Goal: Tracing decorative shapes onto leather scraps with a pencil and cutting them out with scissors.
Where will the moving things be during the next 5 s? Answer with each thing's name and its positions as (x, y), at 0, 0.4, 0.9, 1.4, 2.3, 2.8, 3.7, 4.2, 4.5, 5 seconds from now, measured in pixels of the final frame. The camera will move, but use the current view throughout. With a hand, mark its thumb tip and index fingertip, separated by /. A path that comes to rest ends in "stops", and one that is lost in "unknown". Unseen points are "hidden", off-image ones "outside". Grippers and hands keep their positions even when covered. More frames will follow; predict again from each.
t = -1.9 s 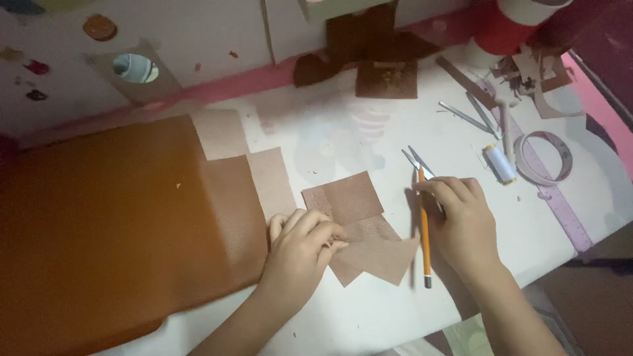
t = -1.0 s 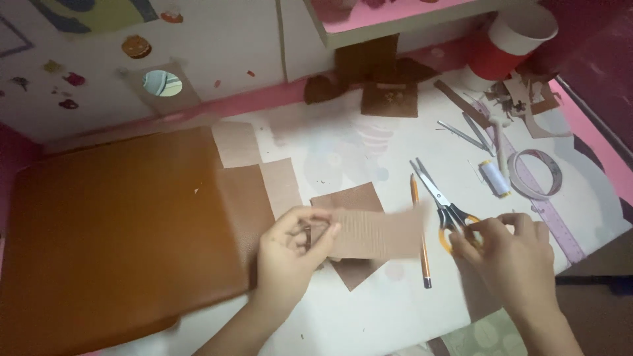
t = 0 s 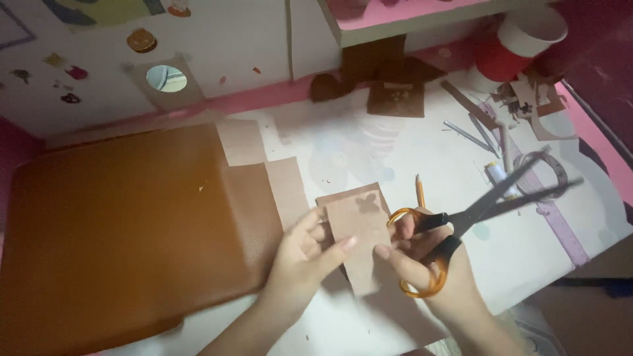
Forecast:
orange and black scissors: (463, 222) (422, 243) (388, 274) (383, 273) (382, 275) (389, 280) (385, 282) (384, 274) (381, 271) (396, 287)
tan leather scrap with butterfly cutout: (360, 240) (345, 235) (352, 256) (346, 253) (343, 254) (342, 263) (339, 268) (357, 271) (351, 259) (357, 282)
left hand: (355, 241)/(349, 208) (341, 229)/(345, 226) (350, 239)/(336, 255) (345, 237)/(337, 251) (342, 237)/(342, 236) (344, 240)/(327, 253) (346, 245)/(336, 252) (350, 243)/(354, 239) (343, 231)/(336, 234) (345, 240)/(353, 247)
right hand: (381, 249)/(403, 241) (402, 279)/(408, 282) (380, 313)/(403, 314) (377, 314)/(405, 312) (379, 308)/(403, 314) (390, 317)/(417, 316) (387, 319)/(417, 318) (376, 304)/(392, 317) (384, 305)/(399, 315) (374, 317)/(396, 322)

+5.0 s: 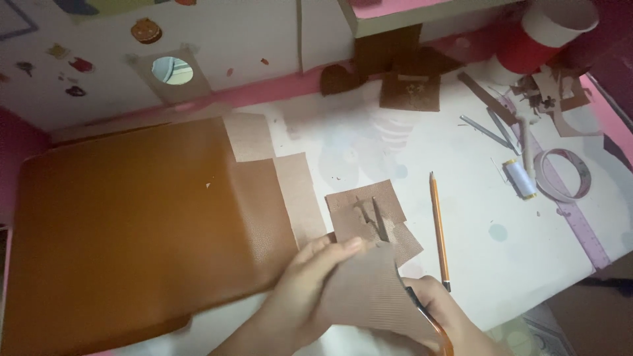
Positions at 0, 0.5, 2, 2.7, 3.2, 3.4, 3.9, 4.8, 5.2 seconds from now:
orange and black scissors: (409, 293) (397, 295) hidden (389, 288) (388, 284) (390, 285) (390, 291) (392, 290) (390, 297)
tan leather scrap with butterfly cutout: (368, 285) (411, 259) (377, 283) (345, 239) (343, 258) (344, 253) (331, 256) stops
left hand: (356, 241)/(363, 248) (377, 259)/(384, 255) (358, 246)/(342, 257) (348, 248)/(351, 239) (353, 248)/(357, 244) (353, 252)/(354, 251) (347, 247)/(340, 245) (346, 245)/(337, 252) (342, 247)/(316, 250)
right hand: (386, 323)/(409, 328) (383, 305)/(369, 279) unknown

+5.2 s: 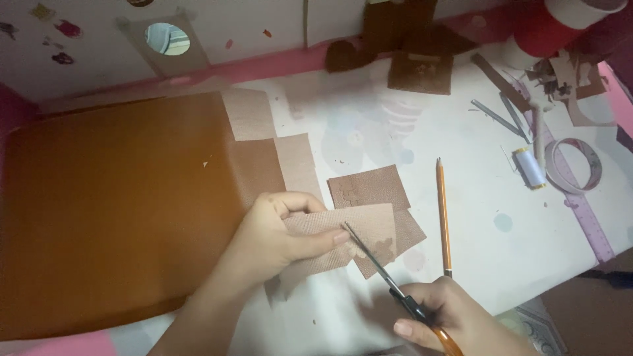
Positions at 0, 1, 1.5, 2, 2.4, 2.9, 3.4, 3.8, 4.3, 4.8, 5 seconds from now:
orange and black scissors: (393, 287) (396, 289) (396, 273) (393, 274) (397, 276) (394, 277) (393, 277) (392, 280) stops
tan leather scrap with butterfly cutout: (334, 240) (340, 238) (361, 237) (356, 262) (358, 268) (360, 260) (348, 256) (342, 263) (342, 265) (340, 261) (336, 256)
left hand: (346, 236)/(319, 238) (337, 212)/(335, 217) (360, 242)/(344, 238) (360, 245)/(324, 255) (367, 241)/(335, 259) (364, 248)/(345, 258) (357, 245)/(345, 250) (357, 247)/(339, 253) (359, 252)/(355, 251) (355, 251)/(345, 254) (351, 246)/(343, 247)
right hand: (394, 325)/(424, 325) (395, 324)/(425, 334) (393, 310)/(417, 315) (397, 315)/(412, 318) (388, 308)/(395, 322) (394, 313)/(400, 322) (394, 315)/(416, 320) (398, 324)/(421, 321) (398, 327)/(410, 323) (393, 323)/(415, 321) (392, 325)/(419, 321)

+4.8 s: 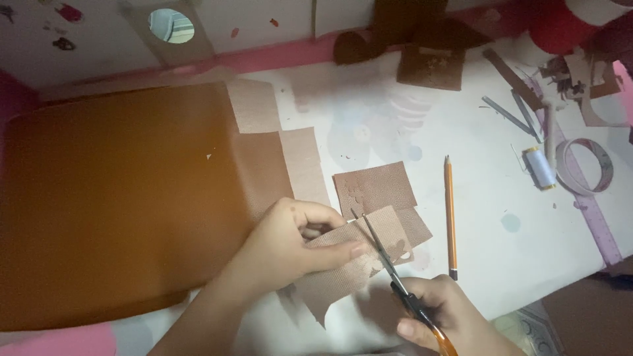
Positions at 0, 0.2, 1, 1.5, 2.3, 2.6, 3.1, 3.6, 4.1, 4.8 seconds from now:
orange and black scissors: (396, 280) (394, 281) (397, 269) (394, 257) (393, 268) (392, 270) (392, 276) (391, 281) (391, 278) (391, 271)
tan leather scrap with butterfly cutout: (346, 259) (342, 254) (329, 224) (360, 186) (367, 195) (366, 199) (380, 206) (377, 216) (375, 215) (393, 195)
left hand: (362, 250)/(352, 252) (358, 245)/(350, 246) (317, 191)/(320, 193) (366, 217)/(356, 226) (364, 221)/(344, 234) (361, 222)/(344, 229) (362, 226)/(345, 218) (363, 226)/(348, 222) (364, 225)/(349, 220) (368, 218)/(360, 222)
right hand: (399, 324)/(420, 321) (397, 325)/(423, 321) (395, 305)/(421, 310) (384, 290)/(395, 304) (389, 305)/(408, 314) (392, 312)/(412, 316) (396, 318)/(422, 318) (393, 321)/(419, 321) (387, 318)/(417, 320) (384, 309)/(412, 312)

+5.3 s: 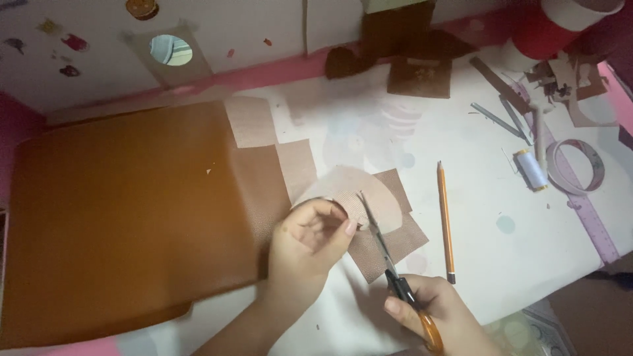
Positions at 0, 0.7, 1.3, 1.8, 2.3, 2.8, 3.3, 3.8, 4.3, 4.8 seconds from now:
orange and black scissors: (392, 269) (394, 271) (389, 272) (384, 270) (383, 268) (379, 269) (384, 273) stops
tan leather scrap with butterfly cutout: (352, 196) (361, 205) (354, 211) (353, 219) (355, 221) (345, 211) (344, 206) (346, 209) (356, 204) (374, 208)
left hand: (352, 223)/(348, 222) (361, 229)/(361, 224) (369, 235)/(364, 208) (370, 235)/(360, 214) (372, 238)/(366, 234) (357, 230)/(363, 222) (360, 232)/(361, 229) (361, 235)/(359, 231) (362, 233)/(348, 240) (358, 232)/(340, 220)
right hand: (384, 303)/(416, 315) (390, 309)/(408, 317) (385, 306)/(391, 321) (383, 307)/(384, 319) (380, 304)/(381, 325) (374, 304)/(387, 318) (383, 312)/(394, 320) (383, 310)/(398, 318) (390, 315)/(409, 323) (390, 317)/(408, 324)

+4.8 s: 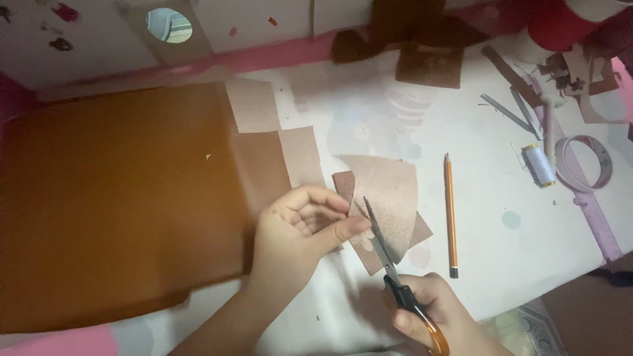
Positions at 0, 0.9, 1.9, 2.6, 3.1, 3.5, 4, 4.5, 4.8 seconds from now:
tan leather scrap with butterfly cutout: (384, 201) (357, 213) (357, 218) (365, 197) (379, 198) (387, 197) (395, 204) (406, 220) (415, 230)
left hand: (366, 226)/(346, 213) (371, 235)/(369, 235) (376, 237)/(373, 241) (366, 225)/(342, 244) (365, 224)/(351, 224) (368, 222)/(358, 233) (376, 238)/(362, 243) (370, 232)/(368, 235) (371, 228)/(368, 233)
right hand: (395, 313)/(412, 320) (399, 319)/(397, 319) (396, 312)/(398, 318) (397, 312)/(408, 317) (399, 315)/(414, 320) (397, 308)/(408, 313) (401, 313)/(408, 315) (406, 318)/(416, 315) (407, 317)/(417, 316)

